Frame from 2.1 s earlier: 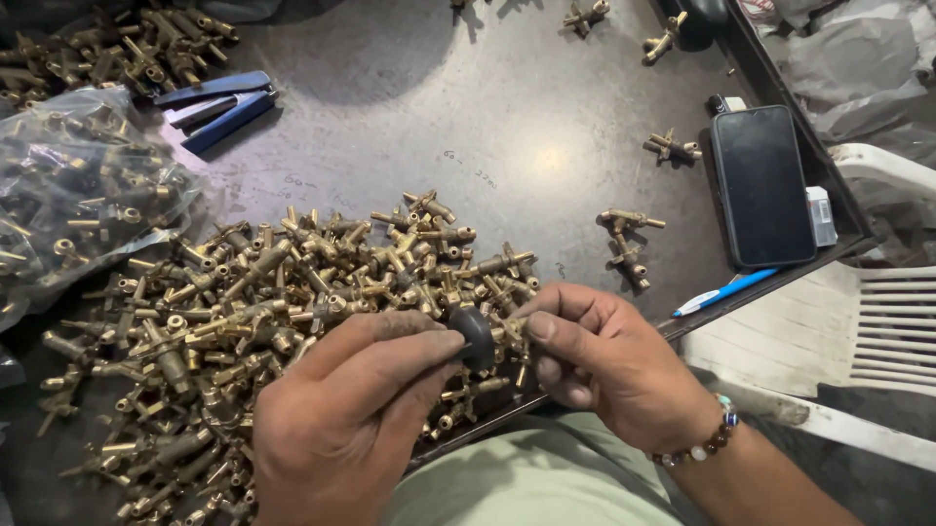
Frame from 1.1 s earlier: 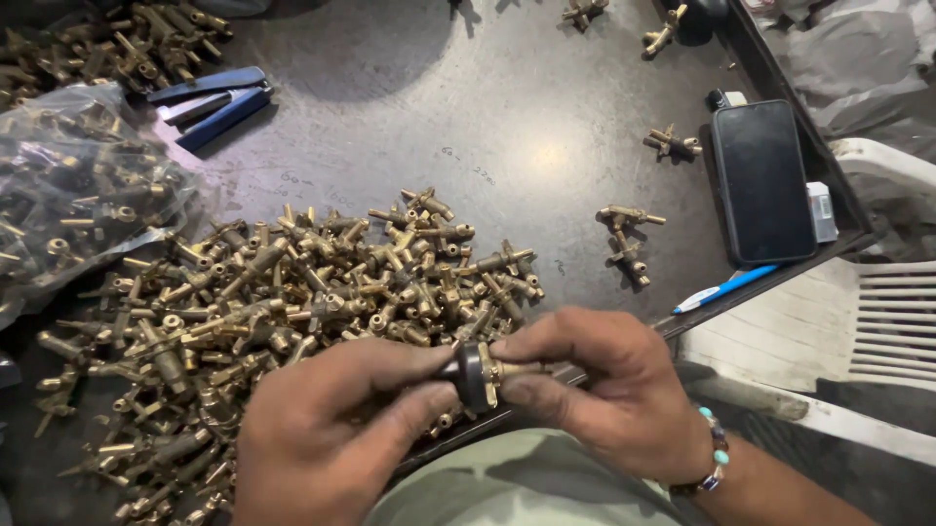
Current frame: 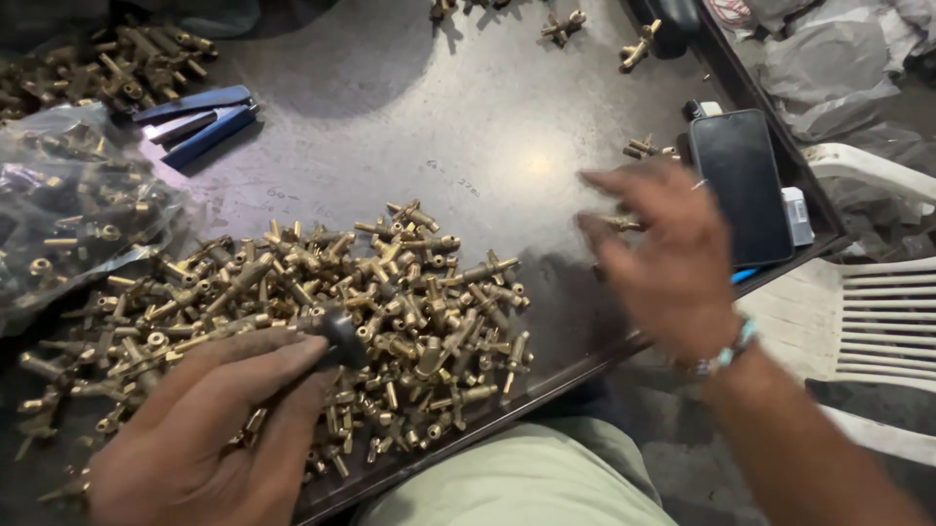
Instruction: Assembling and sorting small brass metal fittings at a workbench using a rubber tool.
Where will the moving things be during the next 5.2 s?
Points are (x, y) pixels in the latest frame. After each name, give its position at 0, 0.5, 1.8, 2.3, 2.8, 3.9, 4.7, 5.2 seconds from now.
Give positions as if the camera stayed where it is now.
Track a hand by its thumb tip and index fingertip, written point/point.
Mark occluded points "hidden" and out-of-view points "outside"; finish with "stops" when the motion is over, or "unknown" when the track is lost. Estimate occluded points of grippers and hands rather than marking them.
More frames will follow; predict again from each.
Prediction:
black round rubber tool: (341, 339) (379, 345) (477, 371) (461, 391) (464, 370) (426, 353) (486, 371) (473, 385)
brass valve fitting: (620, 222) (619, 208) (503, 362) (491, 382) (491, 364) hidden hidden hidden
brass valve fitting: (608, 273) (608, 273) (608, 273) (608, 273) (608, 273) (577, 293) (512, 367) (512, 377)
left hand: (328, 368)/(312, 340) (355, 379)/(348, 345) (458, 398)/(451, 364) (433, 398)/(438, 379) (431, 400)/(435, 367) (404, 384)/(396, 348) (465, 392)/(460, 362) (447, 405)/(442, 378)
right hand: (581, 226)/(584, 177) (608, 220)/(623, 199) (509, 343)/(513, 374) (499, 394)/(498, 363) (498, 356)/(496, 384) (595, 301)/(583, 282) (523, 359)/(515, 378) (510, 405)/(496, 384)

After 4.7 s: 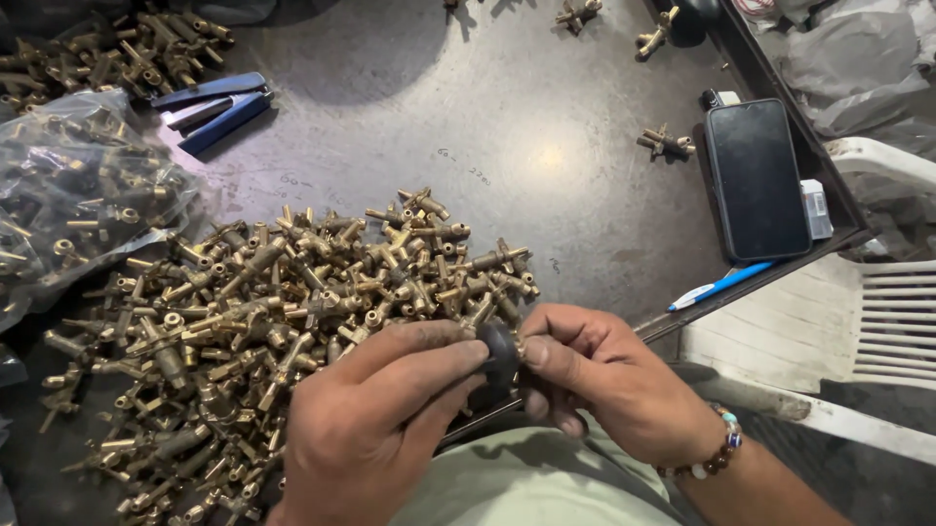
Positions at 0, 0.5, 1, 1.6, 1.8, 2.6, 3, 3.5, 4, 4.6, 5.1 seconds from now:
black round rubber tool: (497, 355) (484, 370) (470, 354) (402, 322) (416, 316) (475, 278) (495, 278) (499, 320) (460, 343) (409, 322) (355, 299)
brass valve fitting: (524, 352) (523, 361) (510, 348) (473, 307) hidden hidden hidden hidden hidden hidden hidden
brass valve fitting: (665, 143) (665, 143) (665, 143) (665, 143) (665, 143) (585, 226) (534, 296) (526, 332) (503, 334) (453, 309) hidden
left hand: (476, 376)/(472, 345) (458, 389)/(454, 362) (442, 380)/(438, 336) (376, 361)/(369, 322) (394, 354)/(390, 315) (450, 302)/(446, 271) (469, 310)/(471, 274) (478, 349)/(471, 313) (428, 355)/(433, 329) (387, 348)/(381, 316) (334, 307)/(315, 279)
right hand: (534, 346)/(526, 365) (521, 391)/(507, 370) (511, 367)/(501, 354) (474, 342)/(471, 280) (529, 242)/(527, 193) (594, 246)/(581, 220) (559, 287)/(534, 313) (534, 327)/(523, 340) (504, 361)/(504, 314) (474, 307)/(467, 311) (557, 60)/outside

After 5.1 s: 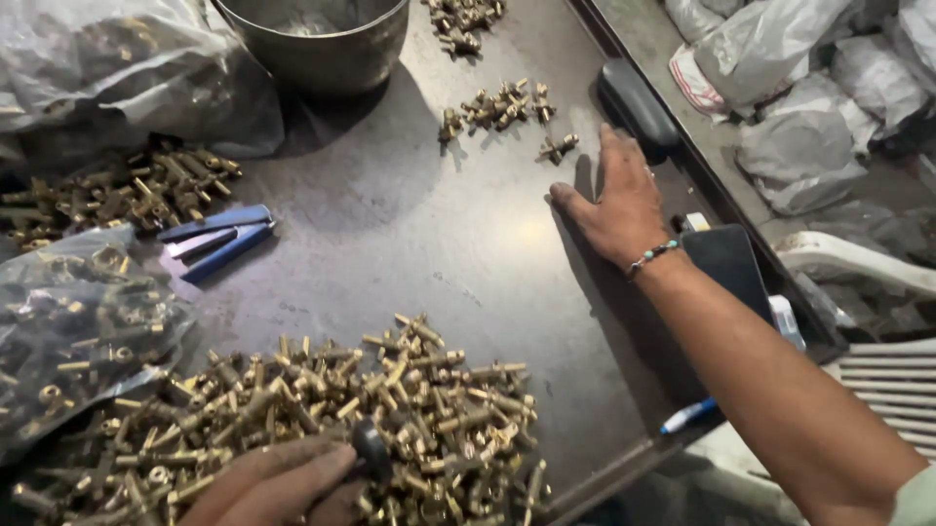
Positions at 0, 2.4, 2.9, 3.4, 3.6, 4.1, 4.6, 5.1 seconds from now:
black round rubber tool: (370, 449) hidden (407, 392) (405, 442) (412, 478) outside outside (485, 522)
handful of brass fittings: (499, 111) hidden hidden (548, 285) (587, 343) (625, 427) stops
brass valve fitting: hidden hidden hidden hidden hidden hidden (551, 400) (523, 464)
left hand: (348, 457)/(331, 431) (267, 442)/(260, 424) (372, 390)/(367, 359) (388, 483)/(386, 450) (393, 508)/(389, 480) outside outside outside

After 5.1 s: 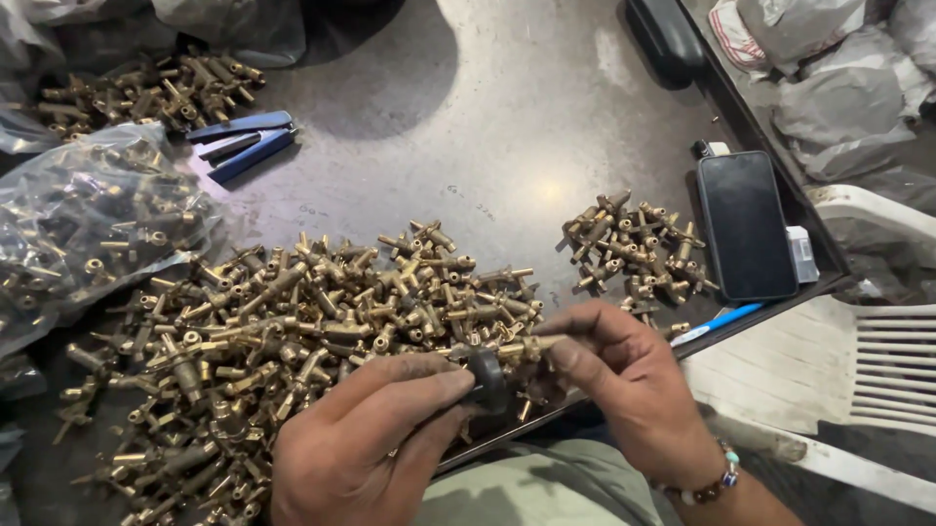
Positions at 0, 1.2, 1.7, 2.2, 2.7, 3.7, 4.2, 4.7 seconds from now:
black round rubber tool: (486, 380) (472, 389) (392, 366) (290, 357) (277, 354) (456, 387) (452, 403) (447, 385)
brass valve fitting: (526, 352) (509, 386) (438, 356) hidden hidden hidden hidden hidden
brass valve fitting: hidden hidden hidden (581, 234) (550, 284) (499, 378) (476, 400) (485, 373)
left hand: (464, 412)/(457, 379) (447, 421)/(448, 380) (373, 396)/(366, 364) (273, 395)/(261, 357) (264, 383)/(247, 350) (431, 416)/(422, 384) (424, 412)/(431, 389) (418, 409)/(421, 380)
right hand: (562, 346)/(546, 329) (517, 404)/(513, 377) (565, 250)/(550, 212) (592, 236)/(599, 219) (570, 292)/(568, 268) (515, 392)/(507, 368) (502, 414)/(493, 399) (505, 373)/(482, 362)

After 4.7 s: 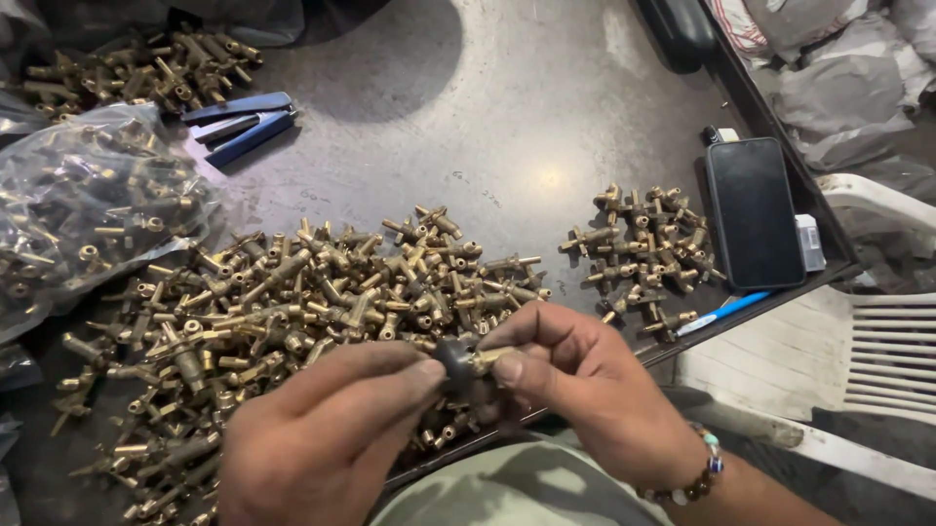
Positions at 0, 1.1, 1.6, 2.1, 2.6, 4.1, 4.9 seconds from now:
black round rubber tool: (453, 371) (489, 360) (470, 386) (493, 380) (494, 385) (486, 336) (509, 352)
brass valve fitting: (586, 240) (531, 363) (494, 381) (520, 374) (527, 376) hidden hidden
brass valve fitting: hidden (605, 202) (605, 202) (605, 202) (605, 202) (554, 295) (543, 358)
left hand: (423, 395)/(426, 366) (459, 385)/(456, 352) (444, 393)/(450, 372) (452, 408)/(459, 382) (454, 408)/(456, 379) (455, 361)/(448, 328) (483, 376)/(482, 339)
right hand: (510, 359)/(487, 348) (542, 376)/(527, 351) (520, 401)/(509, 366) (531, 376)/(516, 379) (538, 398)/(530, 366) (567, 306)/(547, 288) (549, 365)/(526, 351)

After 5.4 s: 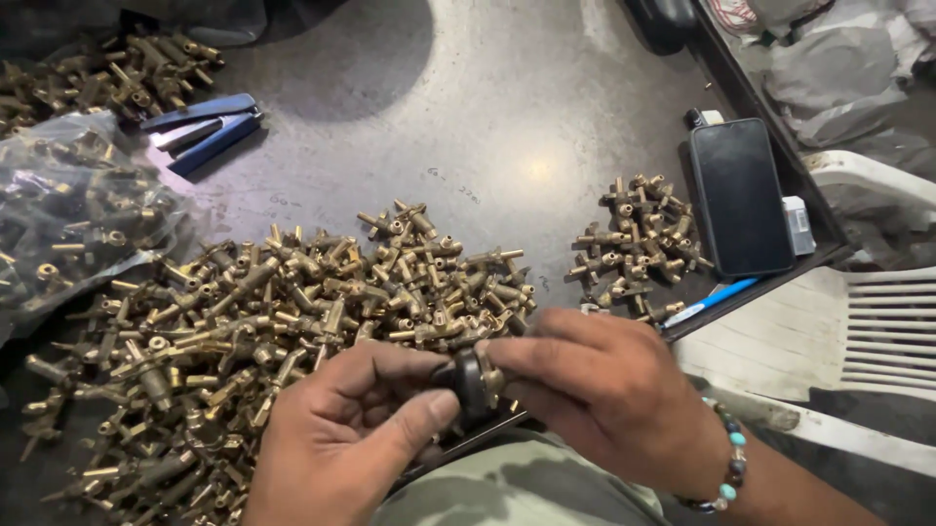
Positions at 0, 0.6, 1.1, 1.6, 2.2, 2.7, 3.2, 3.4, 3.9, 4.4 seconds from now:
black round rubber tool: (468, 383) (409, 357) (380, 347) (431, 353) (482, 354) (474, 375) (471, 365) (351, 326) (332, 346) (480, 357)
brass valve fitting: (493, 374) (455, 350) (403, 332) hidden hidden hidden hidden hidden hidden hidden
brass valve fitting: hidden hidden (597, 233) (579, 279) (519, 358) (502, 372) (500, 351) (395, 309) hidden hidden
brass valve fitting: hidden hidden (582, 266) (582, 266) (582, 266) (582, 266) (582, 266) (581, 262) (580, 252) (526, 345)
left hand: (438, 401)/(445, 378) (399, 395)/(391, 363) (359, 381)/(349, 348) (411, 384)/(400, 351) (454, 378)/(450, 345) (450, 383)/(458, 363) (438, 398)/(446, 371) (345, 366)/(336, 331) (312, 378)/(297, 340) (455, 385)/(449, 351)
right hand: (517, 391)/(494, 354) (499, 386)/(477, 345) (610, 252)/(614, 227) (596, 289)/(582, 266) (537, 342)/(520, 379) (512, 389)/(509, 356) (513, 330)/(508, 386) (528, 316)/(510, 258) (599, 261)/(603, 246) (545, 343)/(523, 359)

